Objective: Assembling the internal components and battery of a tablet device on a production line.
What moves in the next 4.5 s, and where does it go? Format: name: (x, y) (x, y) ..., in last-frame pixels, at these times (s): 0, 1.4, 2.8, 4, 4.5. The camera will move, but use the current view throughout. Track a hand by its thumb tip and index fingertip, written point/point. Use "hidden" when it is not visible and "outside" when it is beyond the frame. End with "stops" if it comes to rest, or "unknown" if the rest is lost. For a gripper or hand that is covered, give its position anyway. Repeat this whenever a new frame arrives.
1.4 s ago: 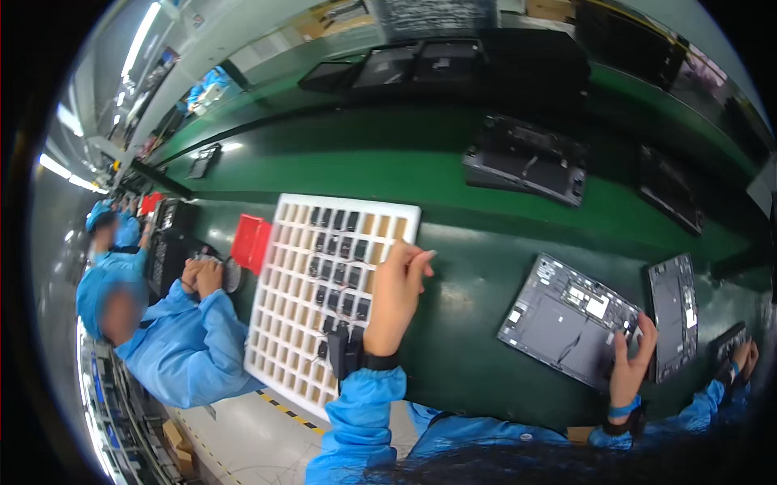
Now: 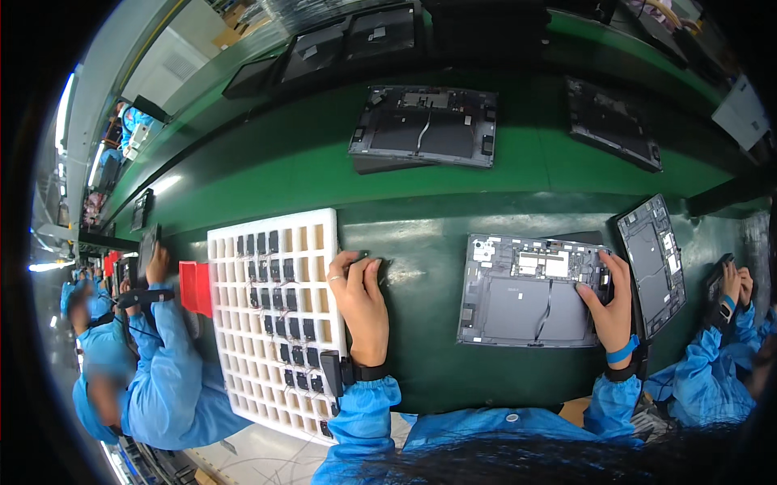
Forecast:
stack of small black speakers: (371, 267) (384, 308) stops
small black wired speaker: hidden hidden (500, 327) (471, 279) (472, 276)
left hand: (369, 265)/(365, 258) (485, 321)/(488, 317) (520, 330)/(521, 322) (501, 266)/(496, 266) (502, 263)/(498, 264)
right hand: (582, 291)/(602, 254) (536, 328)/(524, 309) (529, 317)/(521, 305) (584, 259)/(588, 246) (556, 262)/(559, 250)

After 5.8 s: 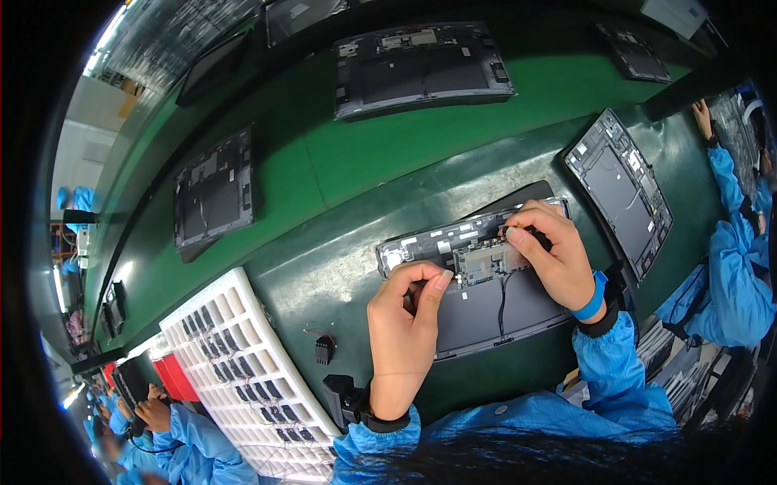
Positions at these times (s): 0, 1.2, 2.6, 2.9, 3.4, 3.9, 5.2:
tablet mainboard: (492, 259) hidden (495, 257) (499, 258) (509, 260) (491, 249) (486, 257)

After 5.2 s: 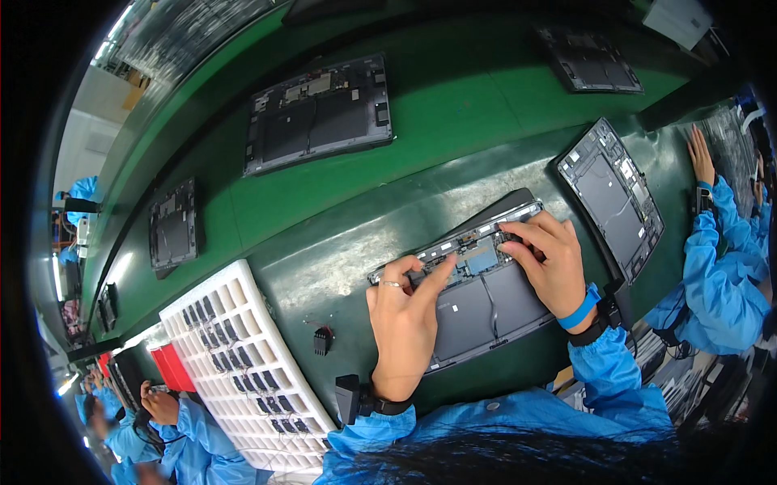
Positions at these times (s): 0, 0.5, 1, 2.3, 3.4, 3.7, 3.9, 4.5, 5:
open grey tablet chassis: (467, 291) (467, 291) (464, 286) (475, 295) (238, 171) stops
open grey tablet chassis: (319, 115) (319, 115) (319, 115) (319, 115) (465, 262) (450, 273) stops
tablet mainboard: (475, 258) (472, 225) (417, 217) (232, 136) stops
stack of small black speakers: (322, 341) (322, 341) (322, 341) (322, 341) (322, 341) (309, 339) (310, 343) (290, 334) (290, 334)
left hand: (436, 288)/(448, 259) (455, 304)/(456, 267) (500, 320)/(482, 277) (252, 185)/(199, 162) (419, 341)/(387, 307) (316, 338)/(300, 329) (300, 341)/(299, 335) (308, 338)/(319, 326) (402, 318)/(410, 302)
right hand: (505, 248)/(505, 227) (506, 257)/(504, 241) (523, 270)/(535, 256) (548, 335)/(530, 296) (539, 241)/(549, 197) (561, 246)/(562, 207) (544, 254)/(534, 229) (478, 242)/(481, 212) (454, 317)/(441, 297)

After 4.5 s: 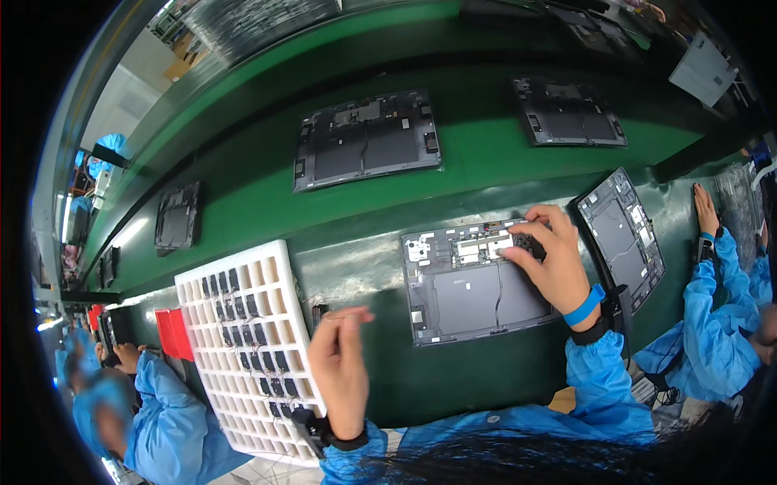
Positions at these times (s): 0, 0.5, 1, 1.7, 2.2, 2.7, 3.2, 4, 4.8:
small black wired speaker: hidden hidden (427, 345) (423, 317) (405, 298) (414, 276) (415, 272) hidden hidden
left hand: (349, 315)/(359, 308) (440, 309)/(448, 297) (469, 326)/(470, 313) (447, 293)/(446, 292) (423, 270)/(423, 274) (428, 253)/(423, 253) (431, 252)/(425, 253) (454, 270)/(447, 273) unknown
right hand: (508, 259)/(514, 234) (490, 308)/(482, 289) (481, 318)/(477, 308) (514, 243)/(515, 220) (509, 243)/(515, 228) (510, 245)/(513, 235) (505, 257)/(506, 229) (511, 248)/(505, 232) (509, 247)/(503, 232)

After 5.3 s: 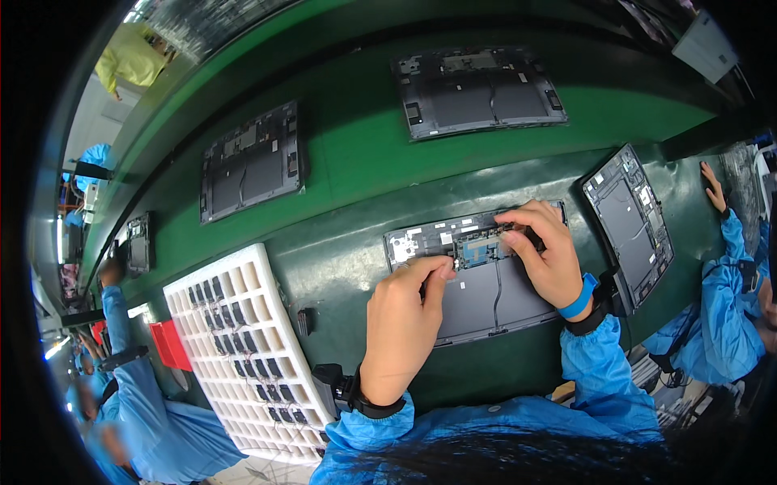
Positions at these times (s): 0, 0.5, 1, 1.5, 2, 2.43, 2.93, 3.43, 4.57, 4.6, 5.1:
tablet mainboard: (486, 249) (487, 252) (494, 247) (495, 249) (489, 248) (487, 250) (486, 251) (482, 255) (483, 266) (483, 266) (481, 275)
left hand: (443, 268)/(441, 263) (445, 268)/(446, 263) (462, 268)/(455, 266) (459, 268)/(454, 258) (452, 261)/(441, 235) (455, 265)/(443, 237) (453, 290)/(461, 256) (505, 288)/(498, 252) (441, 309)/(468, 270) (442, 309)/(469, 271) (454, 318)/(476, 285)
right hand: (505, 237)/(500, 220) (504, 240)/(502, 227) (507, 246)/(520, 199) (532, 247)/(540, 214) (524, 253)/(528, 218) (522, 257)/(525, 227) (521, 264)/(522, 240) (531, 220)/(534, 219) (469, 329)/(486, 318) (467, 335)/(483, 324) (528, 291)/(540, 277)

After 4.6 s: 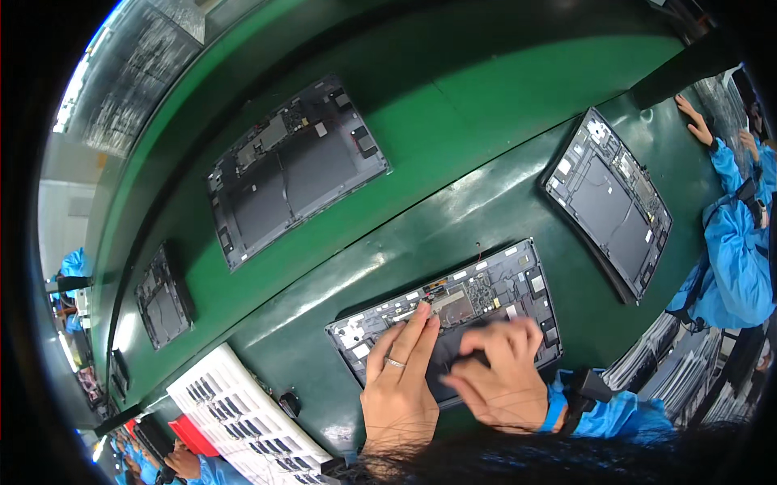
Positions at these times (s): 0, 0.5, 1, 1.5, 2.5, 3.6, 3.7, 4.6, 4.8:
open grey tablet chassis: (446, 326) (446, 326) (446, 326) (445, 338) (340, 264) (180, 290) stops
open grey tablet chassis: (291, 172) (291, 172) (291, 172) (291, 172) (291, 172) (431, 359) (430, 365) (433, 340) (433, 340)
tablet mainboard: (454, 304) (451, 298) (445, 272) (159, 258) stops
tablet mainboard: (267, 138) (267, 138) (267, 138) (267, 138) (267, 138) (267, 138) (267, 138) (419, 323) (422, 320)
stack of small black speakers: (289, 404) (289, 404) (289, 404) (289, 404) hidden (305, 382) (317, 383) stops
left hand: (415, 368)/(433, 323) (437, 364)/(451, 328) (475, 362)/(449, 329) (474, 353)/(443, 312) (319, 398)/(270, 368) (302, 385)/(291, 375) (303, 385)/(298, 376) (376, 364)/(372, 355) (386, 350)/(382, 341)
right hand: (453, 383)/(467, 370) (510, 321)/(520, 306) (517, 308)/(511, 277) (494, 351)/(476, 313) (417, 179)/(395, 140) (527, 293)/(534, 234) (528, 294)/(534, 240) (447, 297)/(439, 261) (447, 296)/(435, 260)

